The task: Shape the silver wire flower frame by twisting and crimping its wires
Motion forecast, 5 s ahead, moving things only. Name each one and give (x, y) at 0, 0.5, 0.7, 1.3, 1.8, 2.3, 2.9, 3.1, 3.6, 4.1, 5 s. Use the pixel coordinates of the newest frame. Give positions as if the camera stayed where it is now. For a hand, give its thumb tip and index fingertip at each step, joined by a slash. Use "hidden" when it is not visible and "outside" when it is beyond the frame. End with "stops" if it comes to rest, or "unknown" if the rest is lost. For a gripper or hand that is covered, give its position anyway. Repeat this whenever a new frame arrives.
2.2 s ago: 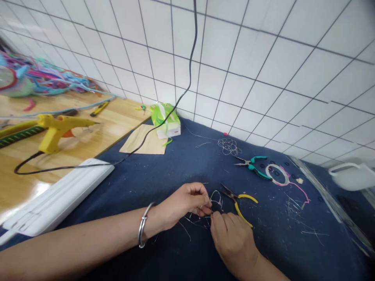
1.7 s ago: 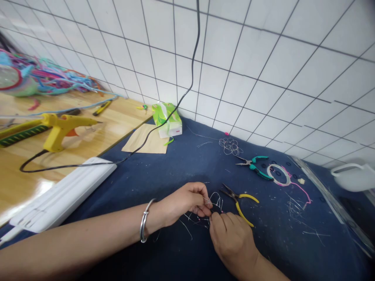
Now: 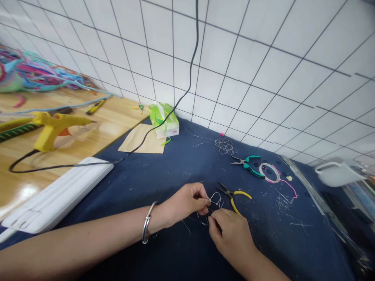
silver wire flower frame: (208, 209) (209, 210) (211, 210) (215, 217) (215, 217) (217, 219) (216, 219) (216, 219) (211, 211) (210, 208) (211, 214)
left hand: (210, 201)/(209, 201) (212, 201)/(211, 202) (213, 203)/(214, 204) (218, 215)/(225, 212) (218, 208)/(221, 210) (223, 208)/(225, 209) (222, 210)/(223, 208) (220, 210)/(221, 212) (215, 202)/(214, 204) (212, 198)/(211, 199) (215, 206)/(215, 206)
right hand: (215, 217)/(215, 226) (215, 219)/(216, 228) (217, 218)/(218, 227) (223, 220)/(224, 227) (224, 221)/(225, 228) (225, 223)/(226, 229) (223, 223)/(224, 230) (223, 224)/(224, 230) (227, 219)/(219, 217) (222, 222)/(217, 222) (219, 222)/(220, 231)

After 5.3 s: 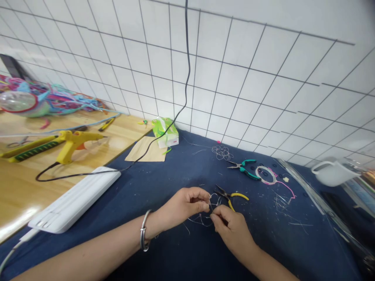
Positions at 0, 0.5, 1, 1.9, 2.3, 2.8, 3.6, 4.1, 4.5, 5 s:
yellow-handled pliers: (229, 197) (229, 197) (229, 197) (229, 197) (229, 197) (229, 197) (229, 197) (229, 197) (231, 200) (220, 217)
left hand: (208, 208)/(213, 201) (205, 202)/(208, 201) (206, 203)/(208, 206) (206, 196)/(206, 203) (205, 198)/(205, 201) (204, 198)/(203, 200) (205, 200)/(201, 200) (203, 198)/(200, 198) stops
right hand: (215, 216)/(215, 223) (220, 209)/(217, 212) (218, 213)/(212, 216) (216, 218)/(209, 216) (218, 218)/(211, 224) (216, 220)/(209, 224) (215, 220)/(209, 222) (226, 213)/(222, 202) (233, 205)/(231, 193) (227, 217)/(228, 229)

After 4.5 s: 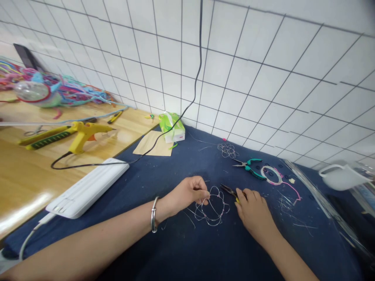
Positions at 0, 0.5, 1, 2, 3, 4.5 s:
silver wire flower frame: (211, 206) (210, 206) (211, 210) (210, 215) stops
yellow-handled pliers: (236, 197) (227, 214) (229, 213) (228, 222) (228, 221) (227, 215)
left hand: (210, 193)/(207, 193) (210, 194)/(207, 194) (212, 198)/(209, 198) (213, 201)/(210, 200) (213, 203)/(209, 201) (210, 211)/(212, 202)
right hand: (239, 203)/(237, 191) (234, 214)/(235, 226) (233, 214)/(239, 229) (232, 213)/(226, 228) (230, 214)/(226, 229) (229, 214)/(228, 228)

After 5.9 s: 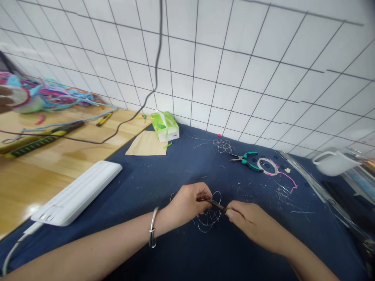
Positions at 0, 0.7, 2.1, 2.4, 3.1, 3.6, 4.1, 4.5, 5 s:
silver wire flower frame: (208, 212) (209, 213) (207, 206) (207, 204) (208, 205) stops
yellow-handled pliers: (226, 210) (228, 210) (223, 207) (223, 205) (223, 206) (237, 206) (240, 199) stops
left hand: (210, 204)/(210, 201) (209, 204)/(213, 204) (211, 203)/(211, 192) (212, 200)/(208, 194) (212, 201)/(210, 197) (212, 199)/(209, 196) (212, 200)/(210, 196) (213, 203)/(211, 198) (215, 198)/(213, 196)
right hand: (230, 210)/(235, 223) (230, 216)/(236, 221) (224, 211)/(226, 219) (225, 210)/(227, 218) (227, 208)/(230, 221) (241, 207)/(244, 219) (222, 211)/(225, 216) (214, 218)/(215, 225) (216, 219)/(217, 224)

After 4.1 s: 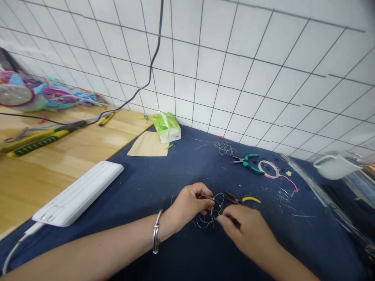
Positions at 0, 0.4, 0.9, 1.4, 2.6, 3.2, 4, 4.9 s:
yellow-handled pliers: (241, 201) (241, 201) (241, 201) (241, 201) (242, 203) (238, 223) (237, 227) (243, 212)
left hand: (214, 203)/(212, 199) (215, 206)/(213, 201) (216, 201)/(215, 199) (216, 200)/(212, 201) (215, 202)/(212, 199) (214, 202)/(214, 200) (214, 199)/(214, 201) (211, 194)/(211, 196)
right hand: (224, 214)/(227, 219) (216, 221)/(216, 228) (218, 222)/(219, 227) (217, 225)/(218, 231) (246, 213)/(244, 197) (245, 226)/(241, 238) (242, 220)/(234, 237) (228, 220)/(227, 225)

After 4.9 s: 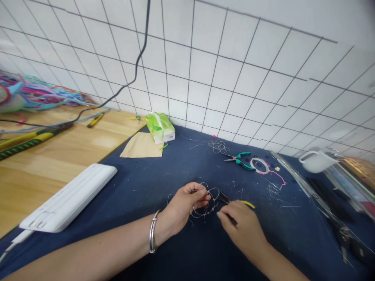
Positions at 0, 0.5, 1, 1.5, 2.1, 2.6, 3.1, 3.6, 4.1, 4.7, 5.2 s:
silver wire flower frame: (203, 201) (204, 203) (203, 201) (206, 203) (207, 205) (208, 203) (208, 202) (209, 205) (208, 207) stops
left hand: (207, 190)/(206, 192) (205, 191)/(204, 193) (204, 191)/(203, 192) (206, 194)/(206, 194) (208, 196)/(207, 197) (209, 196)/(208, 197) (210, 196)/(207, 197) (210, 199)/(207, 199) (210, 200)/(207, 200) (211, 200)/(206, 200) (211, 201)/(212, 201)
right hand: (222, 213)/(222, 218) (210, 219)/(210, 224) (213, 217)/(218, 228) (214, 212)/(216, 219) (215, 209)/(213, 212) (215, 207)/(214, 211) (215, 209)/(214, 211) (215, 211)/(216, 214) (214, 213)/(214, 216) (213, 215)/(213, 218) (214, 216)/(213, 221)

